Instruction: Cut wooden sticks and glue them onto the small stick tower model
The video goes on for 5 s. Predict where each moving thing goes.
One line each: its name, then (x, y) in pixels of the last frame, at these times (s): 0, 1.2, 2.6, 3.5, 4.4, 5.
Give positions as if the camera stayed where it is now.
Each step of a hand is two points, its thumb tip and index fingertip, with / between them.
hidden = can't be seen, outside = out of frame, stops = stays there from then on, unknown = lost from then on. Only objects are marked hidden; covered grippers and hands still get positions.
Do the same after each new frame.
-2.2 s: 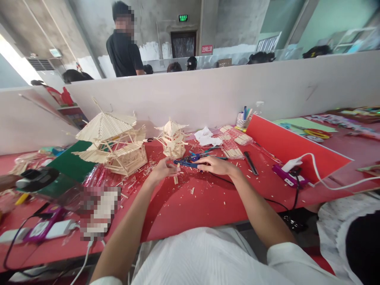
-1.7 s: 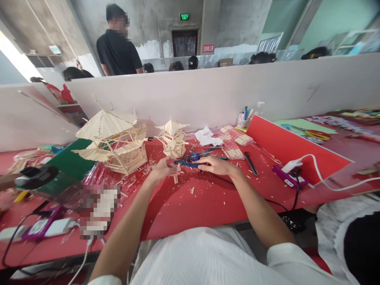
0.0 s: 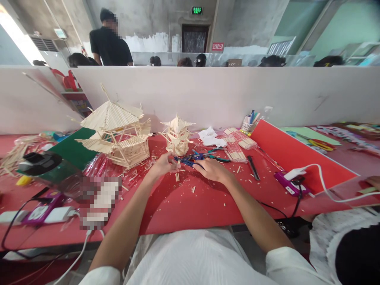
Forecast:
blue hot glue gun: (189, 162) (189, 163) (189, 162) (189, 163) (189, 164) (198, 158)
right hand: (194, 165)/(196, 168) (194, 166)/(195, 169) (194, 165)/(197, 168) (195, 167)/(196, 170) (195, 167)/(198, 168) (203, 159)/(205, 160)

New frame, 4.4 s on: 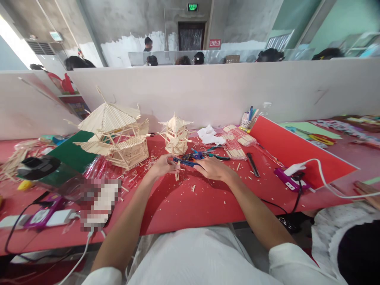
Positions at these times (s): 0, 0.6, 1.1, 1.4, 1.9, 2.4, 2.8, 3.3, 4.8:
blue hot glue gun: (188, 163) (197, 157) (202, 156) (202, 157) (205, 153) stops
right hand: (195, 166)/(198, 167) (202, 158)/(205, 159) (207, 159)/(216, 153) (206, 161)/(213, 153) (187, 160)/(186, 160) (185, 164)/(184, 161) stops

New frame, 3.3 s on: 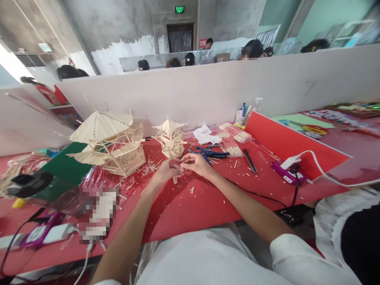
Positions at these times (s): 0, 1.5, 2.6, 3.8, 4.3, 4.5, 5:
blue hot glue gun: (200, 154) (200, 154) (200, 154) (199, 156) (187, 162) (187, 161) (189, 156)
short wooden stick piece: (180, 165) (180, 165) (180, 165) (176, 164) (169, 162) stops
left hand: (186, 171)/(180, 163) (186, 172)/(181, 166) (185, 172)/(180, 167) (181, 167)/(175, 163) (177, 166)/(173, 159) (177, 165)/(173, 158) (175, 165)/(173, 163)
right hand: (181, 166)/(181, 162) (181, 165)/(181, 165) (182, 165)/(182, 167) (206, 161)/(205, 150) (194, 168)/(187, 158) (194, 166)/(187, 156) (195, 163)/(189, 150)

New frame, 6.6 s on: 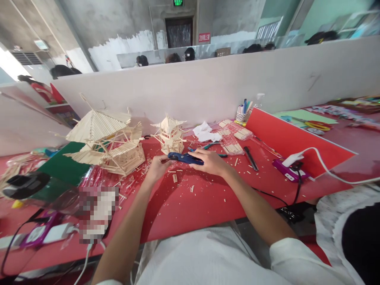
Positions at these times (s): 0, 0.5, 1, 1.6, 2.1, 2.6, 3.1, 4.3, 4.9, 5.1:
blue hot glue gun: (185, 158) (185, 159) (186, 159) (186, 159) (195, 156) stops
short wooden stick piece: (167, 160) (167, 160) (167, 160) (167, 160) (172, 158) (170, 162) (172, 172) (173, 176) stops
left hand: (176, 162)/(177, 160) (175, 161)/(176, 160) (175, 161)/(176, 160) (176, 160)/(177, 160) (176, 161)/(175, 159) (172, 164)/(172, 165) (173, 174)/(171, 176) (168, 175)/(172, 173) (171, 182)/(172, 178) (171, 184)/(172, 178)
right hand: (191, 164)/(187, 154) (192, 165)/(187, 154) (192, 164)/(187, 154) (192, 164)/(187, 155) (201, 161)/(197, 151) unknown

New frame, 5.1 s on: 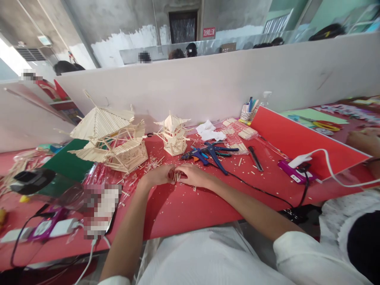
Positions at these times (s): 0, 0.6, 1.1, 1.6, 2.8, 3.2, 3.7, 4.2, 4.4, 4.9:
short wooden stick piece: (175, 176) (175, 176) (175, 176) (172, 174) (167, 167) (166, 167) hidden hidden hidden hidden
small bundle of short wooden sticks: (178, 177) (178, 176) (177, 176) (177, 175) (180, 173) (180, 175) (184, 173) (187, 172) stops
left hand: (174, 183)/(175, 176) (176, 181)/(176, 176) (174, 180)/(177, 175) (170, 179)/(175, 171) (164, 170)/(169, 164) (164, 170)/(169, 164) (175, 181)/(183, 177) (163, 181)/(178, 178) (159, 180)/(173, 177) (163, 180)/(176, 180)
right hand: (179, 180)/(174, 174) (179, 180)/(175, 174) (179, 181)/(174, 174) (177, 182)/(175, 175) (181, 180)/(176, 173) (180, 181)/(175, 175) (185, 179)/(183, 175) (187, 177)/(183, 174) stops

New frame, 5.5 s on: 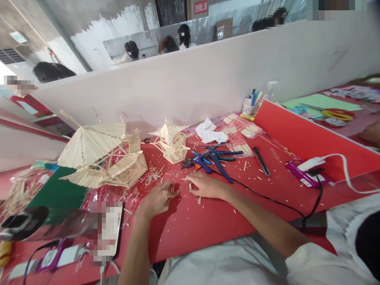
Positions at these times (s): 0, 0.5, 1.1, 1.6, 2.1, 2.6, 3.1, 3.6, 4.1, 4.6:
small bundle of short wooden sticks: (190, 187) (190, 187) (190, 186) (190, 186) (190, 187) (190, 187) (190, 186) (181, 184) (180, 186) (180, 187)
left hand: (166, 198)/(179, 197) (166, 201)/(181, 194) (167, 201)/(182, 193) (165, 206)/(180, 194) (173, 197)/(183, 185) (162, 205)/(175, 192) (153, 201)/(166, 187) (175, 187)/(175, 172) (177, 191)/(181, 178) (176, 188)/(180, 180)
right hand: (192, 190)/(186, 186) (191, 190)/(186, 186) (192, 190)/(185, 186) (191, 190)/(184, 185) (191, 190)/(186, 187) (191, 191)/(183, 185) (191, 191)/(183, 185) (183, 191)/(179, 186) (178, 187)/(182, 178) (179, 186)/(180, 179)

